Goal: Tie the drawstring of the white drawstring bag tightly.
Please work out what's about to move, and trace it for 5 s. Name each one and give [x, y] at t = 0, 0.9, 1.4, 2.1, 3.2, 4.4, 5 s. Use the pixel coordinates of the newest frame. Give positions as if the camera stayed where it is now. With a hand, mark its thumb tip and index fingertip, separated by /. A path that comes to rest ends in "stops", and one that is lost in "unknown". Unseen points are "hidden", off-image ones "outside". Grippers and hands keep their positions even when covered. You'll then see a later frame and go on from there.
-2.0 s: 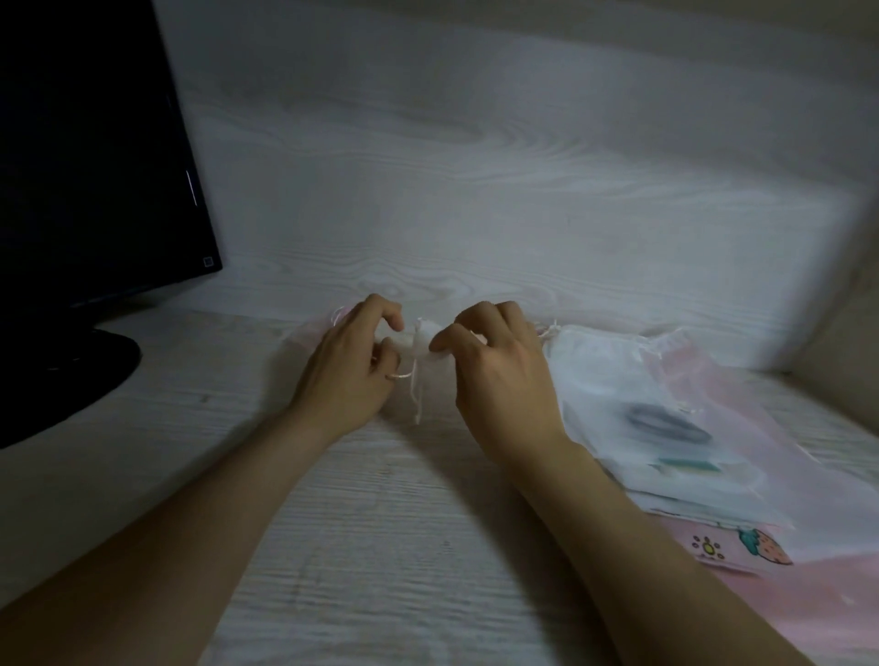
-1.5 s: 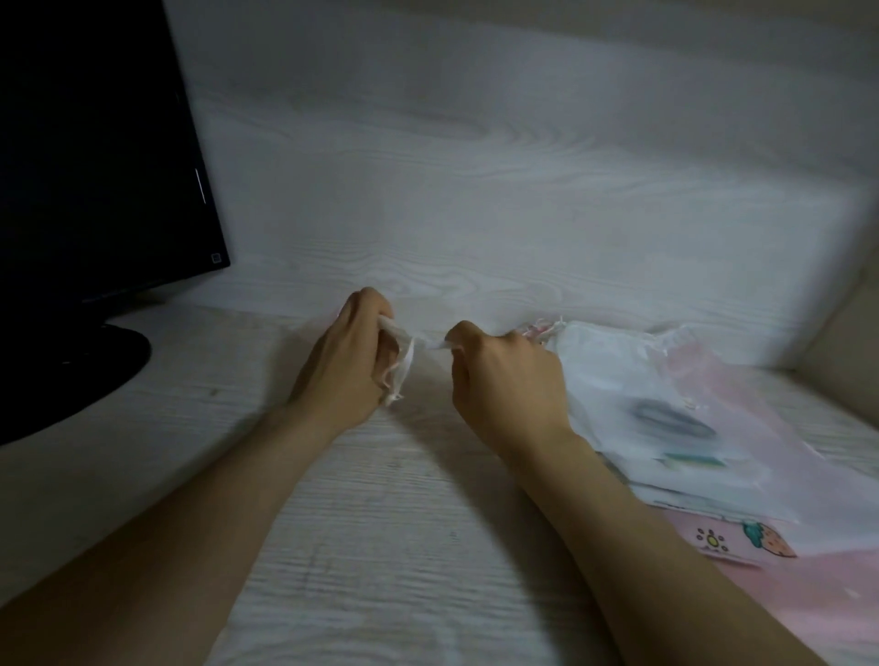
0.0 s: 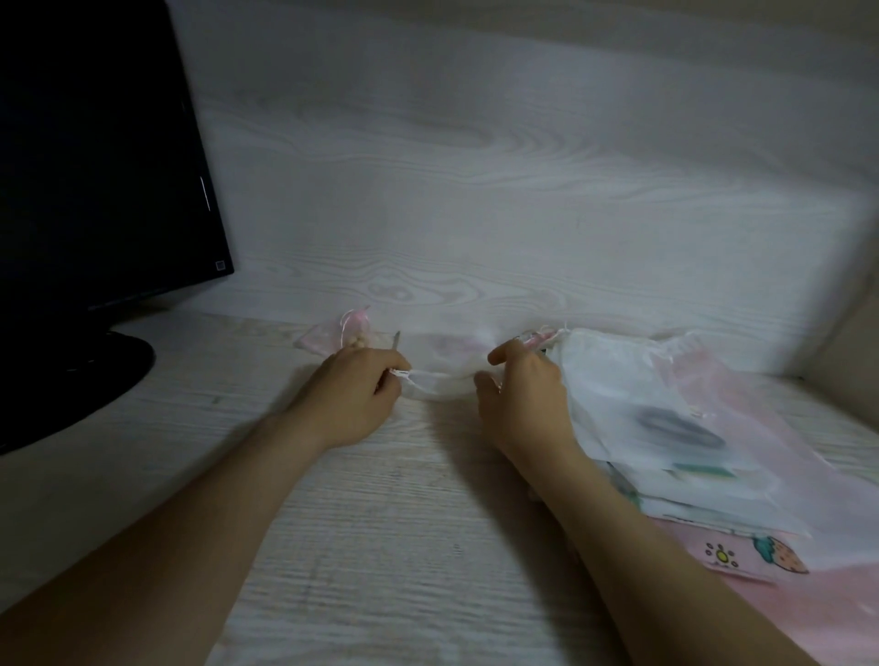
translucent white drawstring bag with pink contents: [442, 367] [427, 333] [422, 332] [414, 340] [428, 368] [432, 381] [437, 369]
left hand: [392, 377]/[408, 385] [359, 306]/[367, 324] [362, 323]/[369, 319] [314, 324]/[328, 315] [317, 324]/[320, 314] [393, 333]/[351, 376] [348, 314]/[339, 363]
right hand: [485, 370]/[496, 352] [501, 324]/[488, 349] [499, 321]/[489, 327] [477, 346]/[483, 339] [552, 323]/[558, 304] [472, 346]/[502, 391] [526, 329]/[505, 346]

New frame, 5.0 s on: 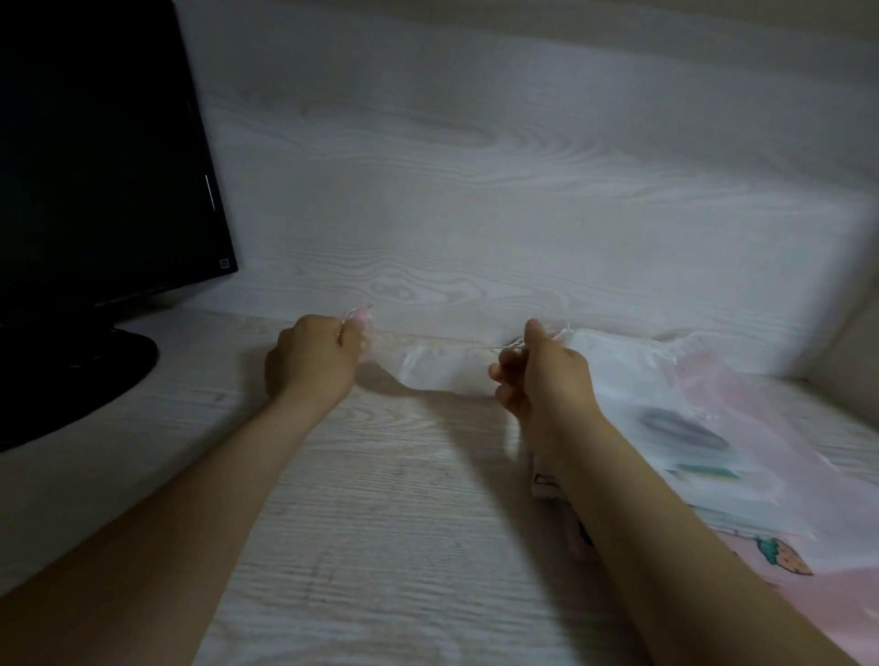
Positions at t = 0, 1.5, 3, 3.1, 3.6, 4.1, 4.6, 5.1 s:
translucent white drawstring bag with pink contents: [439, 368] [427, 388] [445, 422] [445, 424] [438, 426] [421, 400] [422, 424] [416, 418]
left hand: [351, 312]/[342, 361] [390, 346]/[423, 354] [442, 386]/[441, 311] [438, 393]/[441, 308] [455, 388]/[462, 391] [426, 348]/[423, 357] [462, 370]/[444, 405] [437, 363]/[433, 385]
right hand: [529, 328]/[508, 345] [406, 399]/[460, 434] [441, 354]/[440, 390] [438, 361]/[443, 404] [471, 355]/[459, 371] [485, 327]/[457, 347] [470, 325]/[454, 356] [430, 364]/[438, 357]

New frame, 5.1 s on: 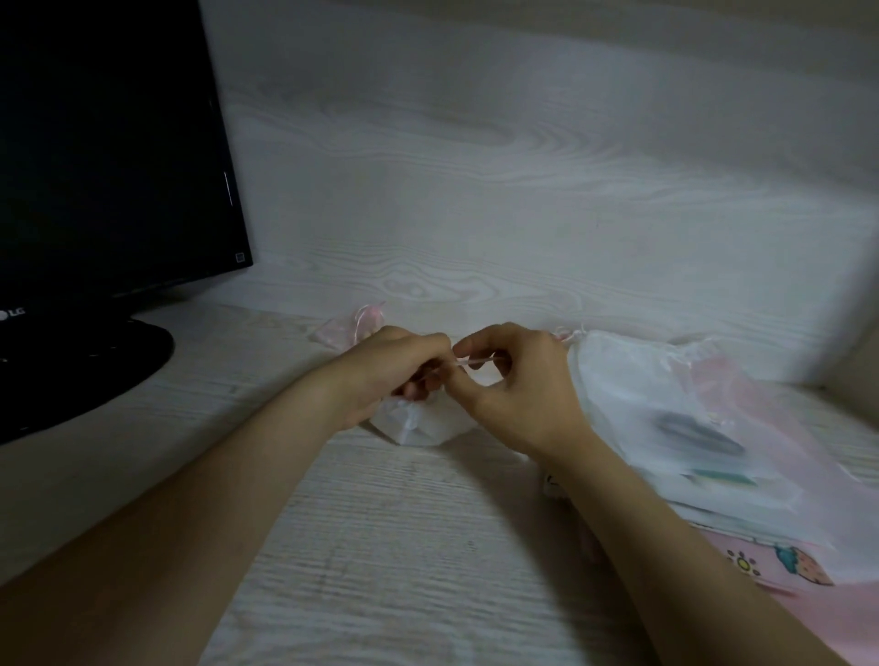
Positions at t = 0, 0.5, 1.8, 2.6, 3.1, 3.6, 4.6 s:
translucent white drawstring bag with pink contents: [430, 415] [436, 405] [433, 383] [458, 370] [452, 363] [455, 364] [446, 391]
left hand: [451, 361]/[447, 382] [449, 382]/[447, 356] [387, 291]/[381, 303] [457, 338]/[441, 335] [422, 340]/[426, 350] [441, 317]/[424, 350] [453, 314]/[442, 342]
right hand: [445, 361]/[453, 354] [482, 372]/[467, 375] [465, 359]/[454, 369] [490, 349]/[496, 357] [475, 338]/[482, 368] [478, 339]/[497, 368] [463, 373]/[483, 385]

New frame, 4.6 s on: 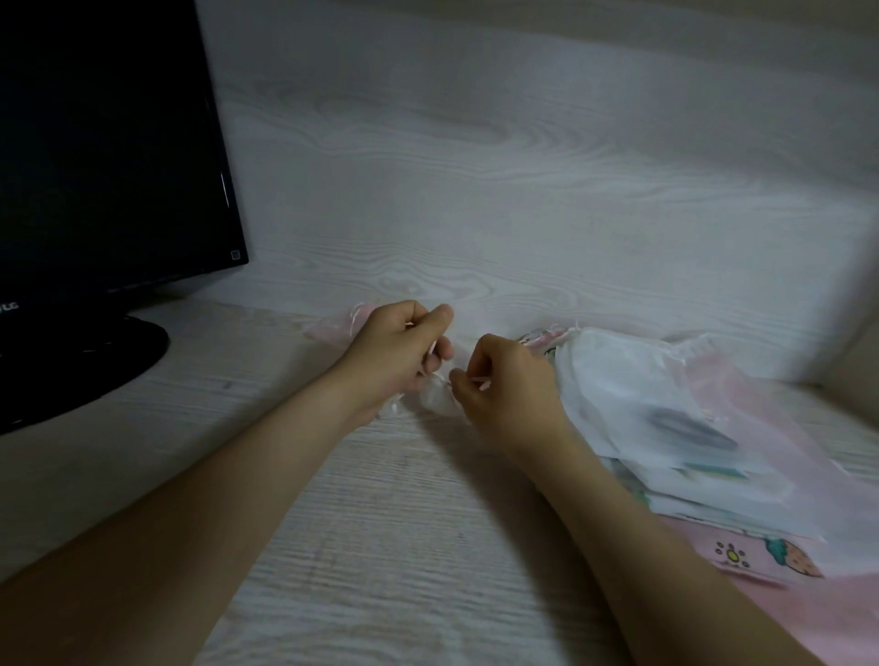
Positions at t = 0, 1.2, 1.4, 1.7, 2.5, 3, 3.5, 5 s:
translucent white drawstring bag with pink contents: [439, 387] [452, 395] [456, 393] [459, 388] [468, 392] [455, 395] stops
left hand: [447, 310]/[435, 338] [450, 362]/[455, 372] [453, 371]/[458, 379] [453, 363]/[450, 379] [461, 391]/[460, 401] [449, 370]/[453, 384] [451, 367]/[451, 380] [452, 364]/[457, 356]
right hand: [456, 369]/[476, 381] [458, 358]/[470, 371] [471, 360]/[476, 367] [491, 358]/[490, 344] [495, 330]/[479, 344] [452, 370]/[452, 359] [466, 364]/[457, 365] [458, 361]/[460, 375]

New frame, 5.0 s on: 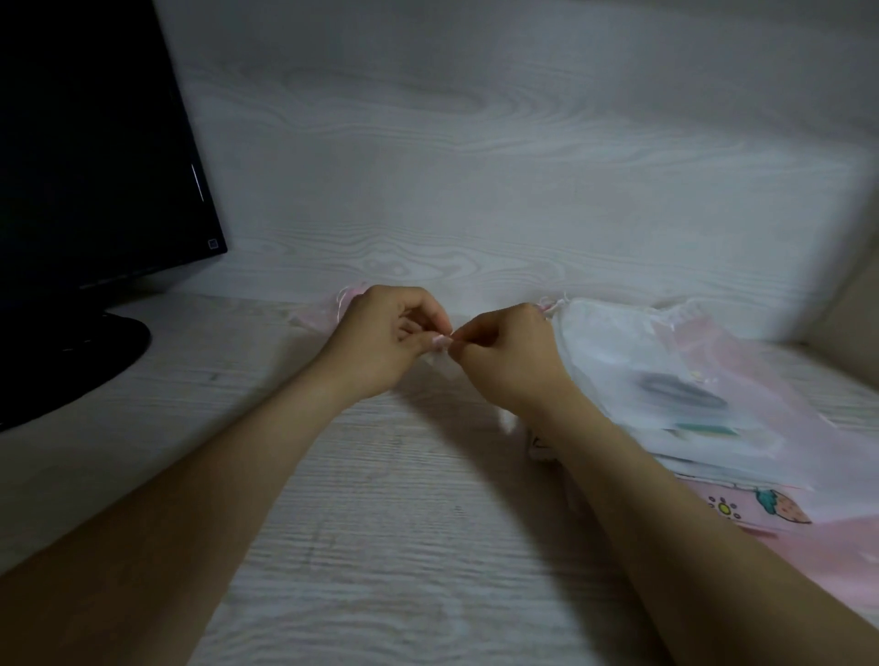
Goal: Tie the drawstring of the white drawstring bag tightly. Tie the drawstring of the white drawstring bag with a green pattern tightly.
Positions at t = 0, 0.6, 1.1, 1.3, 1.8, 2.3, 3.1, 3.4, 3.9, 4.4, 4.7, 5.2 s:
translucent white drawstring bag with pink contents: [442, 369] [435, 365] [438, 364] [436, 365] [428, 354] [426, 360] [425, 344] [430, 340] [429, 318] [413, 324] [367, 285] [312, 287]
left hand: [440, 341]/[445, 333] [435, 336]/[443, 330] [453, 342]/[447, 335] [461, 343]/[449, 339] [415, 308]/[409, 338] [425, 316]/[431, 333] [380, 276]/[387, 300] [353, 275]/[352, 294] [385, 313]/[388, 319] [412, 322]/[403, 307] [346, 287]/[337, 271] [387, 337]/[385, 311]
right hand: [447, 337]/[449, 351] [449, 343]/[446, 348] [459, 338]/[451, 343] [461, 336]/[454, 344] [461, 333]/[454, 340] [454, 338]/[449, 344] [469, 328]/[481, 349] [487, 323]/[490, 348] [487, 294]/[486, 306] [531, 259]/[518, 260] [444, 343]/[467, 293] [430, 363]/[433, 332]

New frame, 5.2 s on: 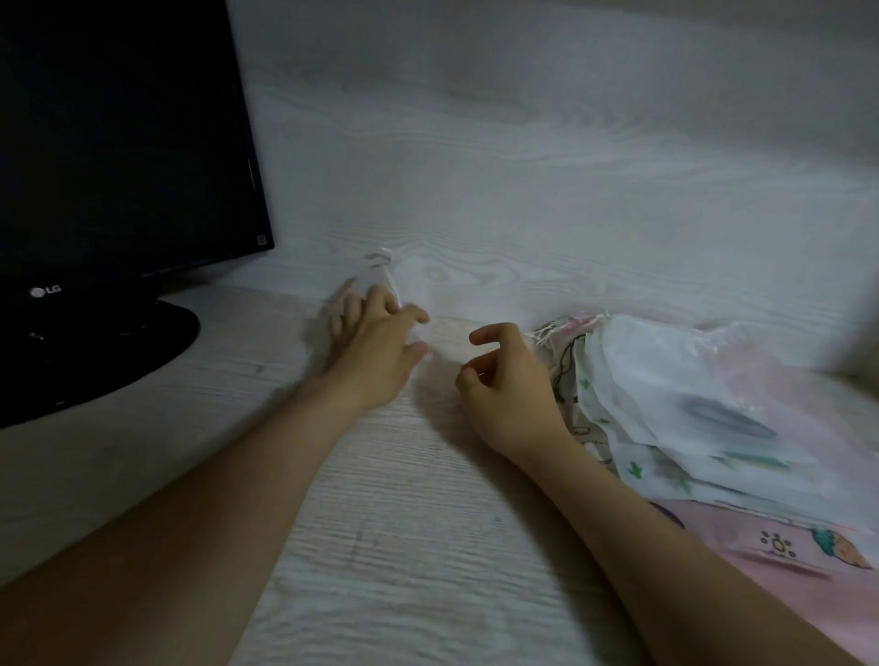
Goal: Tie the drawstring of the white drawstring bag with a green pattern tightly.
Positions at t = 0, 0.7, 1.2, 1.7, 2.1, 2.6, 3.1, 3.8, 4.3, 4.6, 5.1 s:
translucent white drawstring bag with pink contents: [378, 291] [399, 298] stops
translucent white drawstring bag with dark oval and green marking: [688, 393] [693, 392] [696, 381] [494, 305] [481, 324] [488, 333] [475, 326] [469, 324] [474, 328] [476, 327] [481, 320]
left hand: [426, 341]/[424, 315] [497, 392]/[497, 386] [492, 389]/[500, 382] [460, 337]/[445, 266] [426, 331]/[434, 323] [452, 356]/[433, 360] [424, 328]/[422, 340] [380, 301]/[385, 321] [365, 315]/[372, 298] [366, 313]/[366, 300] [366, 320]/[347, 294]
right hand: [470, 371]/[474, 340] [576, 358]/[571, 327] [618, 351]/[616, 323] [539, 334]/[508, 311] [527, 356]/[507, 352] [535, 343]/[529, 325] [526, 332]/[520, 338] [563, 315]/[551, 317] [593, 322]/[580, 320] [578, 316]/[569, 324] [607, 310]/[570, 319]

